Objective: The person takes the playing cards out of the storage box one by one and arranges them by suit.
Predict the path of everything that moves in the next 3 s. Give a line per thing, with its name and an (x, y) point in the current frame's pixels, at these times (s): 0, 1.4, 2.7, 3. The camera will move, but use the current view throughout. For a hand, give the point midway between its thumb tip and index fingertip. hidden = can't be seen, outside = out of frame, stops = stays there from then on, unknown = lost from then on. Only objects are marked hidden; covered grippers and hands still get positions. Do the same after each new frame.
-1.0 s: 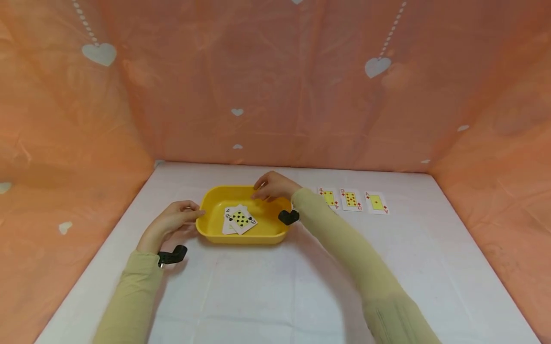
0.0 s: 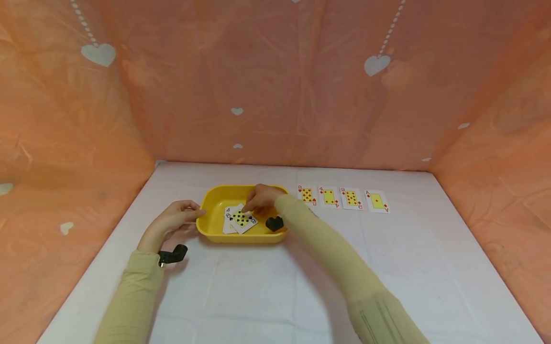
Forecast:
eight of spades card: (241, 219) (241, 220) (247, 196) hidden
right hand: (242, 211) (241, 215) (249, 193) unknown

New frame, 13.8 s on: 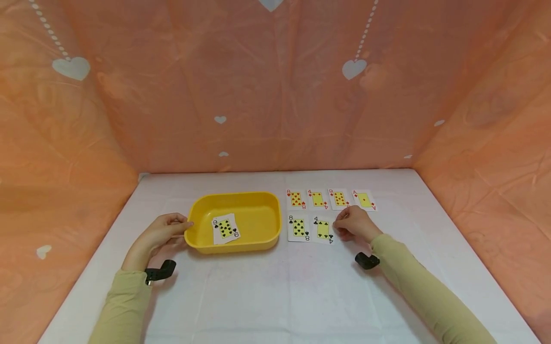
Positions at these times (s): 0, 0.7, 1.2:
right hand: (332, 225) (330, 213) (330, 211)

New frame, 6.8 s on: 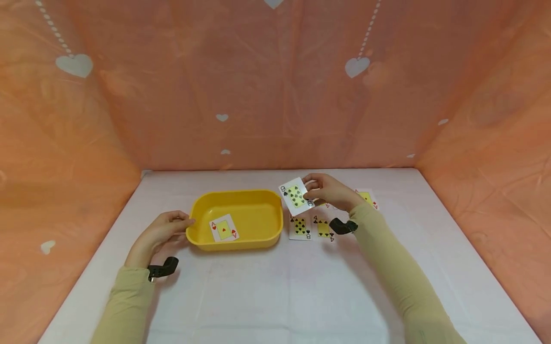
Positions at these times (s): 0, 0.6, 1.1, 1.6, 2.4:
nine of spades card: (297, 196) (344, 215) (349, 224) stops
right hand: (298, 191) (347, 213) (352, 223) (353, 226) (352, 219)

